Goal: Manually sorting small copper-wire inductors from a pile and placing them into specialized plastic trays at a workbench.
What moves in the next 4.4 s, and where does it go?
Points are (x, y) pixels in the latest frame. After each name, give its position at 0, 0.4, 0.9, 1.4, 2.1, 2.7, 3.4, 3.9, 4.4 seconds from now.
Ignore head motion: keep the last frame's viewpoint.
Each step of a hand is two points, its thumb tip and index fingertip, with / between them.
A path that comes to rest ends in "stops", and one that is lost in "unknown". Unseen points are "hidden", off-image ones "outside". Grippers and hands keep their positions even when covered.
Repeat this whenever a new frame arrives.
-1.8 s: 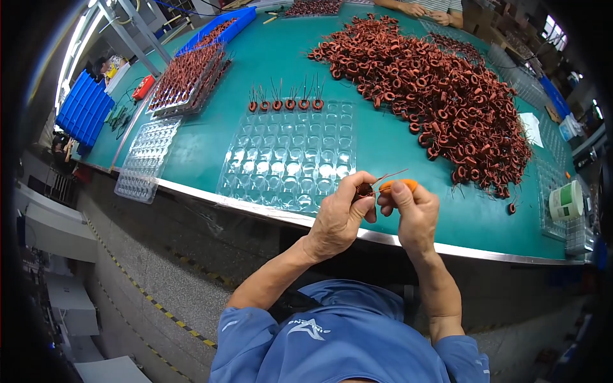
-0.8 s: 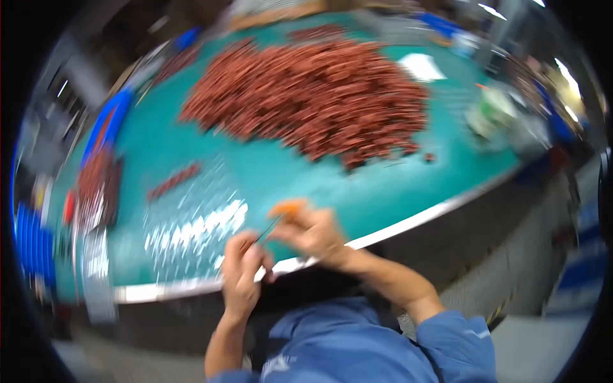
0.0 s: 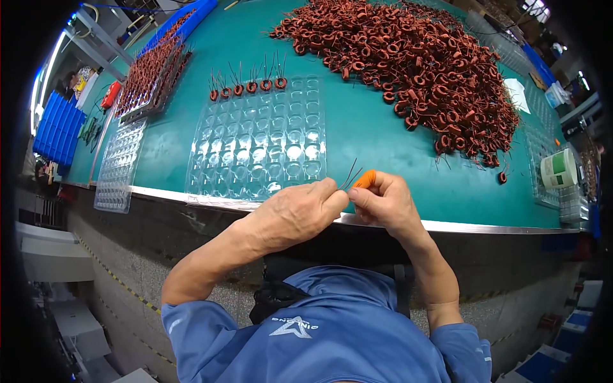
red copper-wire ring inductor: (339, 192) (335, 194) (329, 187) (322, 191) (311, 102) (290, 84) (297, 82) stops
red copper-wire ring inductor: (502, 177) (502, 177) (502, 177) (502, 177) (502, 177) (502, 177) (501, 175) (391, 192) (341, 203)
left hand: (333, 217)/(337, 200) (331, 205)/(334, 198) (334, 194)/(335, 179) (324, 190)/(333, 186) (307, 184)/(298, 152) (296, 185)/(294, 165) (292, 179)/(293, 163) (378, 183)/(396, 176) (353, 211)/(353, 194)
right hand: (350, 190)/(353, 197) (352, 188)/(350, 192) (352, 179)/(352, 185) (342, 188)/(353, 163) (316, 87)/(316, 87) (311, 102)/(317, 84) (498, 173)/(506, 169) (387, 202)/(398, 179) (360, 198)/(358, 189)

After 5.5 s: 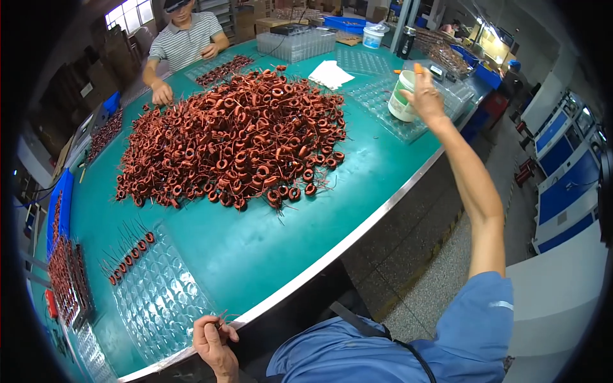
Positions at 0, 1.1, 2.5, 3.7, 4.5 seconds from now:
red copper-wire ring inductor: (219, 327) hidden (232, 317) (219, 306) (205, 307)
white tub with green label: (406, 97) (375, 117) stops
empty clear plastic tray: (391, 106) (394, 104) (366, 25) (356, 66) (356, 66)
right hand: (400, 92)/(414, 75) (399, 136)/(404, 122) (405, 51)/(404, 46) (322, 212)/(309, 205) (229, 282)/(225, 278)

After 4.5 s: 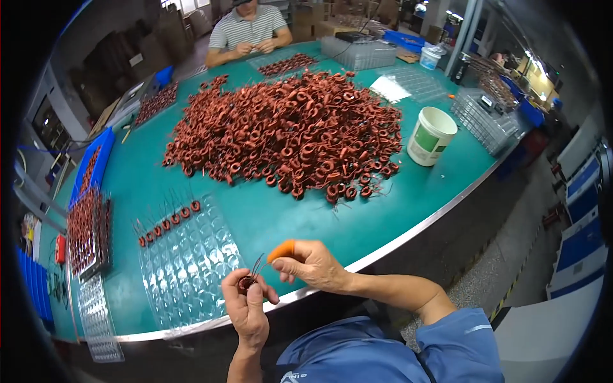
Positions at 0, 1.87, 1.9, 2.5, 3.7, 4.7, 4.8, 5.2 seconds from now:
red copper-wire ring inductor: (246, 283) (259, 285) (263, 285) (278, 288) (264, 287) (202, 202) stops
left hand: (255, 286)/(247, 271) (271, 284)/(259, 271) (275, 286)/(265, 271) (289, 296)/(275, 278) (267, 285)/(273, 276) (245, 292)/(237, 277) (260, 323)/(253, 307) outside
right hand: (274, 264)/(268, 259) (274, 273)/(275, 281) (277, 270)/(277, 279) (291, 274)/(298, 274) (273, 281)/(270, 248) (211, 185)/(210, 172) (227, 205)/(224, 191) (344, 218)/(340, 210)

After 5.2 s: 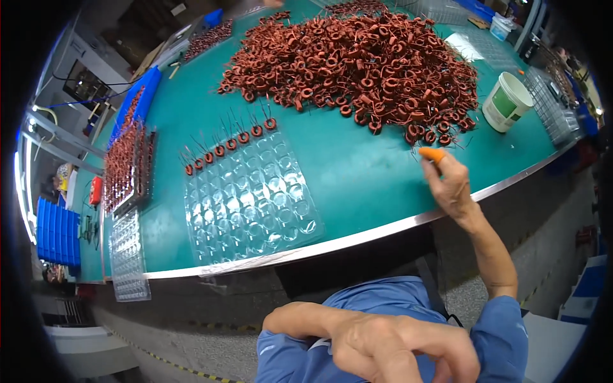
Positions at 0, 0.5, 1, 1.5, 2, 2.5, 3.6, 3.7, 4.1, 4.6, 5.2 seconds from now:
red copper-wire ring inductor: hidden (414, 133) (398, 156) (384, 155) (381, 156) (380, 180) (355, 206) (352, 208) (339, 204) (346, 209) (347, 220)
left hand: outside outside (443, 299)/(452, 290) (438, 307)/(437, 322) (414, 327)/(407, 321) (383, 202)/(371, 165) (366, 210)/(365, 197) (364, 209)/(362, 201) (347, 203)/(350, 195) (356, 214)/(353, 198) (356, 220)/(358, 213)
right hand: (425, 163)/(423, 154) (413, 141)/(423, 136) (414, 151)/(415, 134) (408, 154)/(407, 148) (400, 158)/(399, 145) (400, 180)/(398, 173) (385, 191)/(381, 194) (382, 193)/(377, 195) (381, 189)/(371, 186) (383, 185)/(371, 196) (372, 194)/(368, 197)

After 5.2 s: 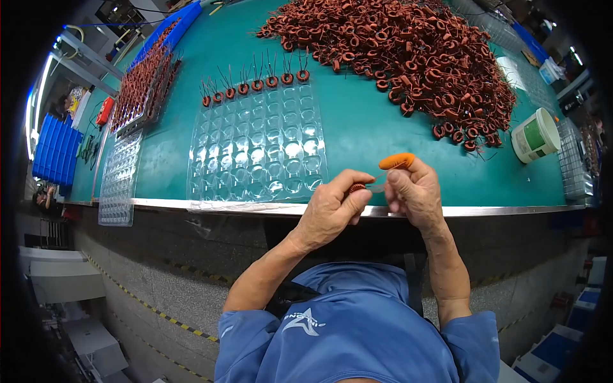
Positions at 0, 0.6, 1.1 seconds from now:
left hand: (366, 191)/(370, 186) (369, 189)/(362, 169) (362, 218)/(366, 200)
right hand: (390, 169)/(384, 172) (391, 175)/(382, 185) (376, 185)/(375, 197)

